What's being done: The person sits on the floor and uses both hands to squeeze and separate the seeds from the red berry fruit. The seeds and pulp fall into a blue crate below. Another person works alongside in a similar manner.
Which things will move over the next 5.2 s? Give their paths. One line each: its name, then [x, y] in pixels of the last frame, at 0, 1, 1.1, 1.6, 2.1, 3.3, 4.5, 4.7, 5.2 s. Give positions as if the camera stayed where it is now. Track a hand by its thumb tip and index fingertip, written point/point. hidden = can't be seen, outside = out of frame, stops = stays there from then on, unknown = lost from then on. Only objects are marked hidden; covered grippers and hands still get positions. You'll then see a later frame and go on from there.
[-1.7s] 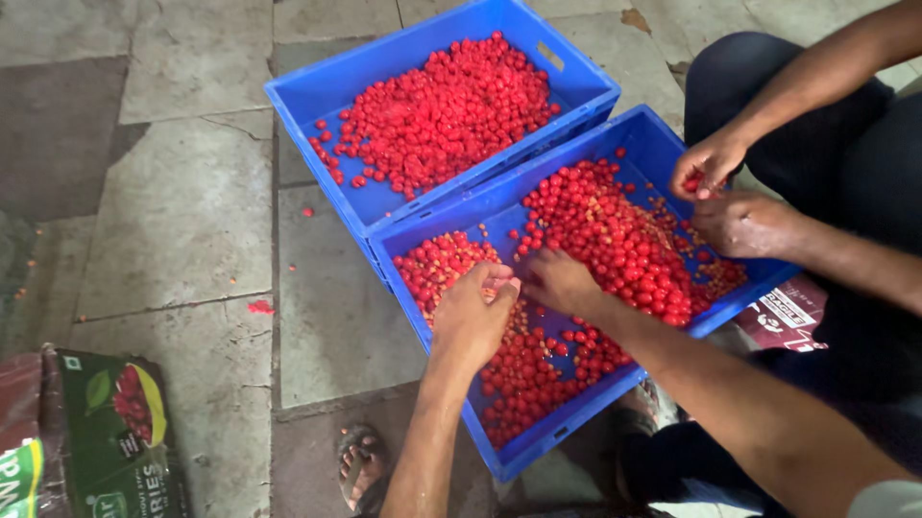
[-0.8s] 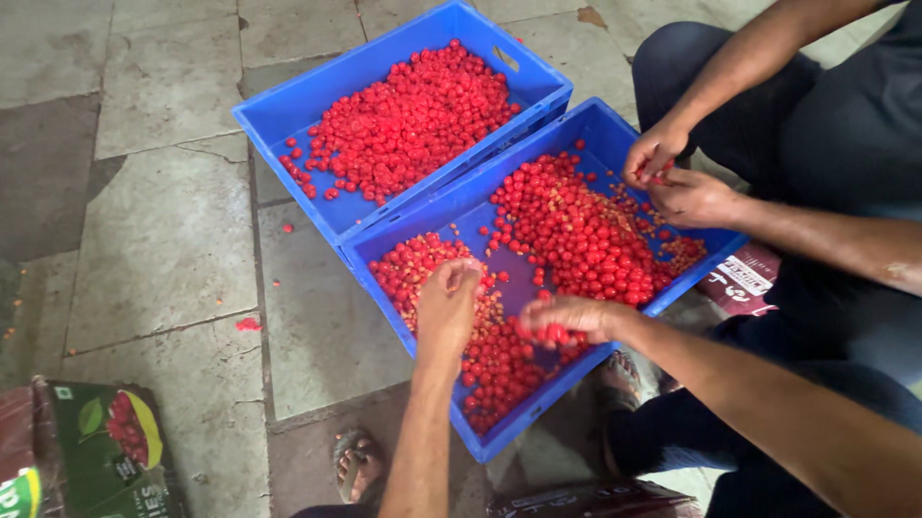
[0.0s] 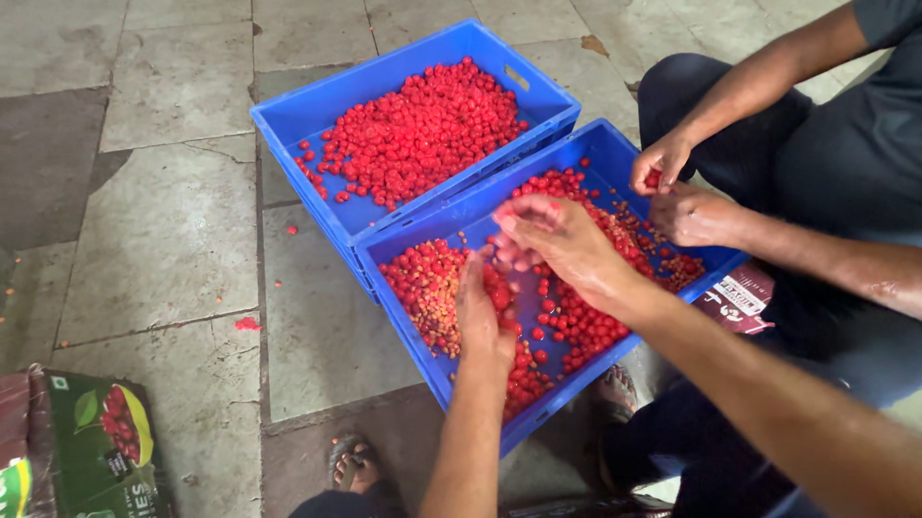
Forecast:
handful of red cherries: [498, 288] [470, 302] [469, 304] [467, 312] [471, 308] [477, 306] [474, 288] [467, 283] [463, 285]
left hand: [471, 258]/[488, 252] [465, 274]/[472, 269] [461, 274]/[464, 269] [463, 271]/[472, 269] [464, 272]/[475, 264] [472, 263]/[480, 262] [464, 252]/[467, 245] [452, 250]/[465, 235] [454, 242]/[460, 249]
right hand: [513, 222]/[505, 225] [493, 264]/[486, 288] [498, 264]/[484, 277] [483, 259]/[485, 289] [504, 240]/[480, 267] [485, 254]/[488, 286] [499, 257]/[487, 267] [481, 247]/[482, 256] [477, 246]/[480, 261]

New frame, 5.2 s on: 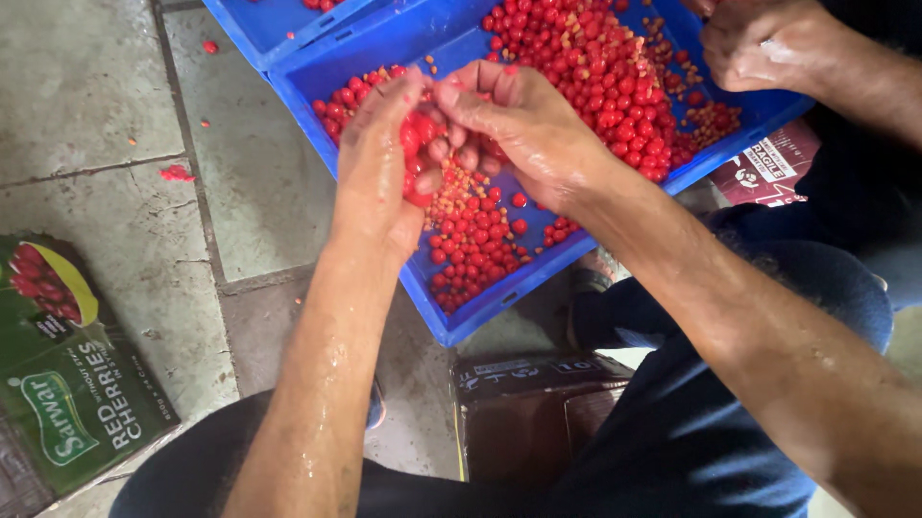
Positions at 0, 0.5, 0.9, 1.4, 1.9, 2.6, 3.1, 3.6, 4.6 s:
handful of red cherries: [424, 144] [449, 142] [431, 146] [442, 145] [453, 145] [439, 145] [464, 142] stops
left hand: [409, 75]/[420, 87] [444, 96]/[454, 100] [396, 100]/[423, 99] [431, 85]/[447, 83] [451, 96]/[463, 98] [422, 96]/[418, 79] [461, 108]/[468, 102] [452, 107]/[468, 115] [448, 113]/[458, 106]
right hand: [443, 82]/[448, 107] [458, 68]/[462, 128] [469, 60]/[486, 104] [458, 79]/[464, 115] [468, 86]/[475, 115] [459, 96]/[460, 127] [480, 90]/[476, 132] [474, 99]/[476, 140] [466, 95]/[469, 129]

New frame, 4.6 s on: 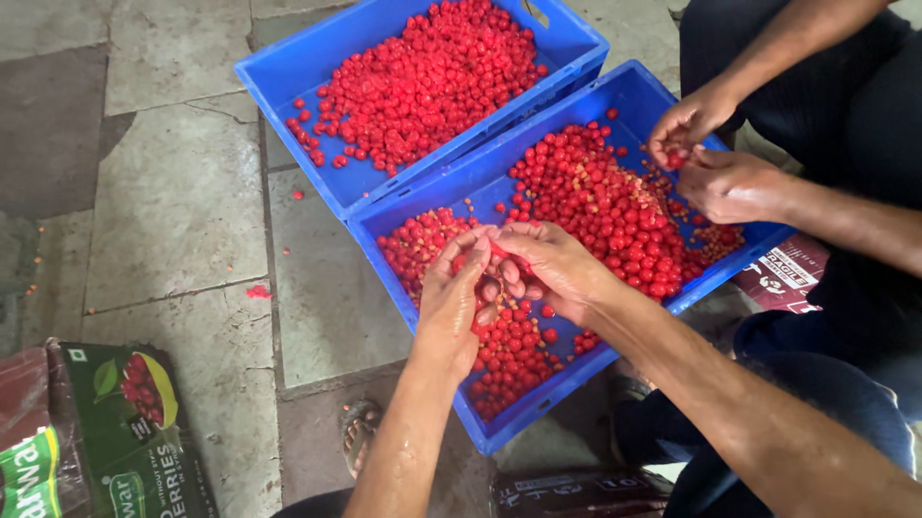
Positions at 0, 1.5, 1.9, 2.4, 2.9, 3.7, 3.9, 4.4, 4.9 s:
handful of red cherries: [491, 266] [490, 272] [466, 274] [468, 268] [494, 262] [481, 267] [480, 269] [497, 265] [489, 267]
left hand: [479, 244]/[488, 238] [477, 246]/[485, 236] [453, 239]/[475, 229] [438, 226]/[449, 222] [478, 239]/[488, 234] [458, 230]/[477, 228] [459, 232]/[475, 228] [492, 241]/[497, 241] [452, 241]/[464, 229]
right hand: [493, 230]/[497, 255] [497, 233]/[494, 258] [479, 250]/[465, 247] [483, 237]/[485, 255] [496, 226]/[494, 256] [491, 218]/[503, 242] [480, 242]/[485, 260] [505, 225]/[495, 261] [504, 233]/[493, 241]

